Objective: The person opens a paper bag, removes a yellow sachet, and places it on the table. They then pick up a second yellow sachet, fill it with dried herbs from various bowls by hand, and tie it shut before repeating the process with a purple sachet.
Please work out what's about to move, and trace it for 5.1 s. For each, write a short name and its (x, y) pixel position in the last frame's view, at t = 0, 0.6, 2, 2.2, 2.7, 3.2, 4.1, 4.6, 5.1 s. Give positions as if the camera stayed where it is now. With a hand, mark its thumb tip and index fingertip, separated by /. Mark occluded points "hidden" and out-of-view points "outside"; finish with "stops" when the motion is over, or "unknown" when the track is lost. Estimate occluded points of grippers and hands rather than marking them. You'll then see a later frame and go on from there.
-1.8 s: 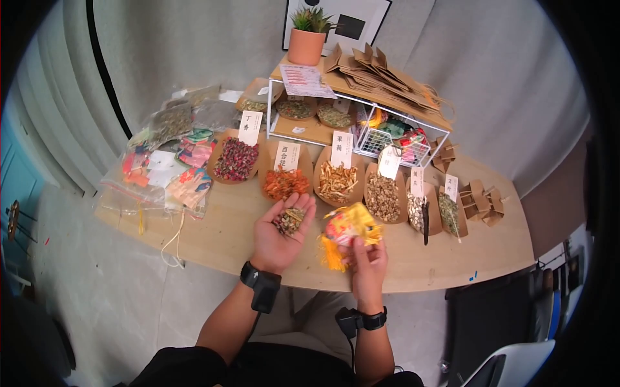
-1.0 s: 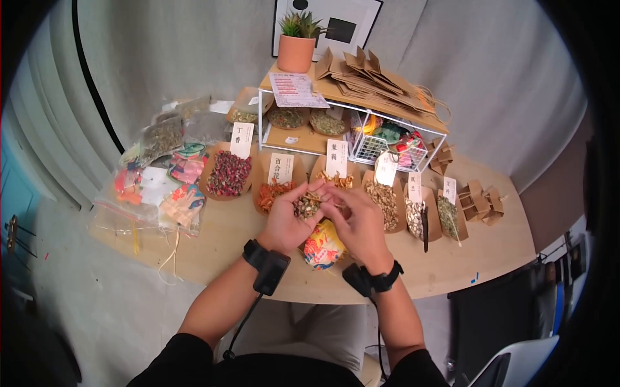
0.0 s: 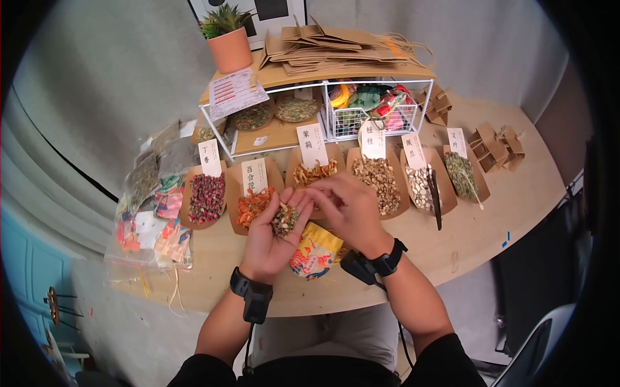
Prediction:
handful of mixed dried herbs: (285, 220) (291, 226) (279, 219) (280, 220) (262, 219) (250, 211) stops
left hand: (273, 195)/(289, 191) (276, 195)/(301, 195) (262, 198)/(284, 186) (266, 198)/(288, 187) (251, 198)/(262, 187) (230, 196)/(242, 179) (233, 197)/(246, 180) (234, 197)/(248, 180) (233, 197)/(240, 180)
right hand: (313, 197)/(316, 187) (302, 215)/(298, 206) (291, 238)/(286, 230) (296, 223)/(292, 214) (193, 196)/(192, 188) (242, 209)/(238, 199) (249, 219)/(244, 206) (247, 220)/(251, 207) (206, 194)/(205, 180)

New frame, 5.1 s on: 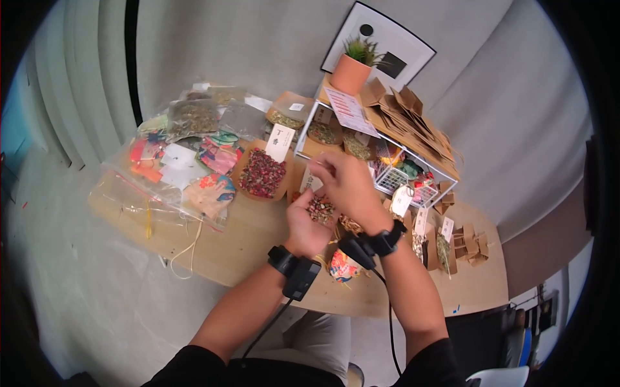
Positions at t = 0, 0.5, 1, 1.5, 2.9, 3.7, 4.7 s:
left hand: (312, 189)/(328, 179) (306, 190)/(331, 181) (309, 189)/(334, 184) (305, 190)/(316, 188) (315, 188)/(339, 188) (309, 188)/(339, 185) (307, 188)/(336, 182)
right hand: (316, 175)/(316, 164) (326, 211)/(322, 205) (320, 211)/(317, 203) (319, 187)/(318, 188) (335, 201)/(331, 194) (330, 199)/(329, 194) (334, 203)/(334, 198)

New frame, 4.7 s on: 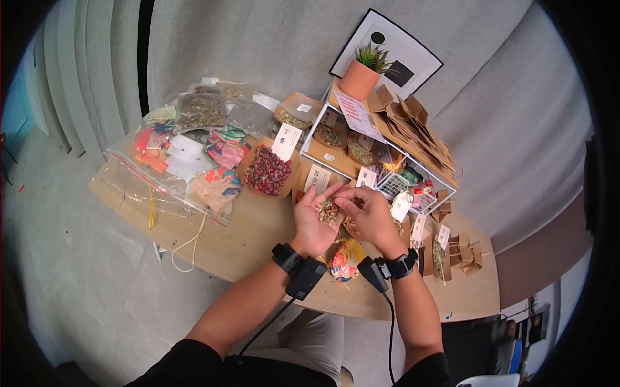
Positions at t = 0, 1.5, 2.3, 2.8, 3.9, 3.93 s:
left hand: (313, 187)/(341, 184) (312, 188)/(337, 182) (303, 186)/(324, 181) (304, 186)/(334, 179) stops
right hand: (340, 203)/(339, 198) (340, 200)/(339, 193) (315, 172)/(315, 167) (333, 209)/(333, 204) (324, 168)/(323, 162) (323, 165)/(323, 159)

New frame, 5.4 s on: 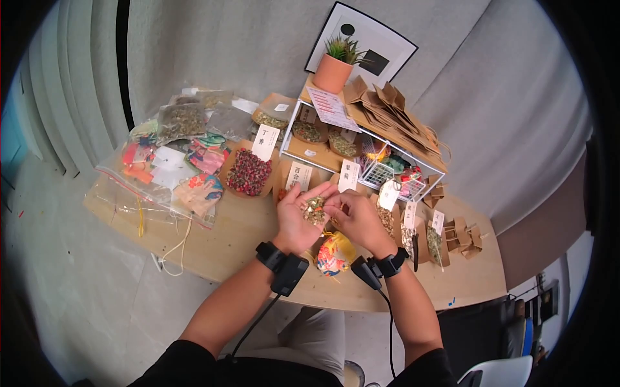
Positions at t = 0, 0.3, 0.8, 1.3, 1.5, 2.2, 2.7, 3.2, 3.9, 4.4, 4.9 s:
handful of mixed dried herbs: (314, 211) (315, 210) (315, 210) (316, 212) (318, 214) (342, 237) (352, 254) (288, 245) (367, 240) (362, 237) (360, 239)
left hand: (297, 183)/(330, 183) (299, 185)/(330, 183) (298, 186)/(329, 184) (301, 185)/(332, 186) (302, 185)/(334, 188) (329, 213)/(356, 211) (344, 236)/(363, 226) (276, 223)/(294, 212) (367, 215)/(389, 216) (361, 216)/(381, 217) (362, 217)/(380, 218)
right hand: (329, 210)/(331, 205) (332, 206)/(333, 202) (347, 196)/(348, 196) (331, 217)/(329, 209) (329, 216)/(329, 209) (365, 227)/(366, 221) (379, 256)/(384, 247) (281, 166)/(279, 156) (381, 239)/(380, 230) (379, 237)/(379, 232) (372, 239)/(374, 234)

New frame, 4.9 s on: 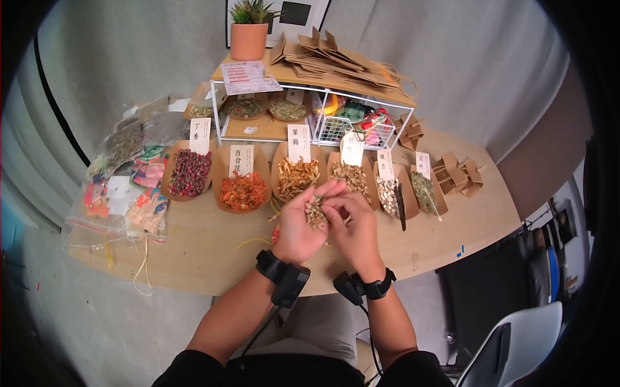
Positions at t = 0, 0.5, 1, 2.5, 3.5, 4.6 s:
left hand: (310, 187)/(334, 181) (307, 186)/(329, 181) (302, 188)/(329, 181) (302, 187)/(333, 183) (300, 186)/(332, 182) (296, 187)/(328, 180)
right hand: (327, 210)/(328, 204) (358, 190)/(360, 189) (317, 230)/(318, 218) (336, 214)/(331, 202) (367, 192)/(368, 185) (341, 205)/(345, 195)

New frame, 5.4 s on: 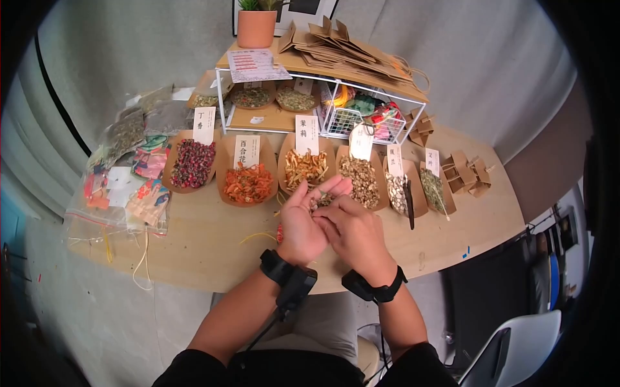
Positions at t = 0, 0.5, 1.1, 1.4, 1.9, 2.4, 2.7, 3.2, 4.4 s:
handful of mixed dried herbs: (323, 203) (323, 210) (321, 208) (324, 209) (325, 208) (323, 206) (324, 209) (326, 210) (326, 216)
right hand: (323, 223)/(322, 216) (338, 214)/(336, 204) (326, 215)/(326, 207) (339, 208)/(337, 201) (380, 183)/(379, 175) (325, 216)/(325, 204) (333, 218)/(330, 207) (345, 213)/(346, 207) (329, 208)/(329, 199)

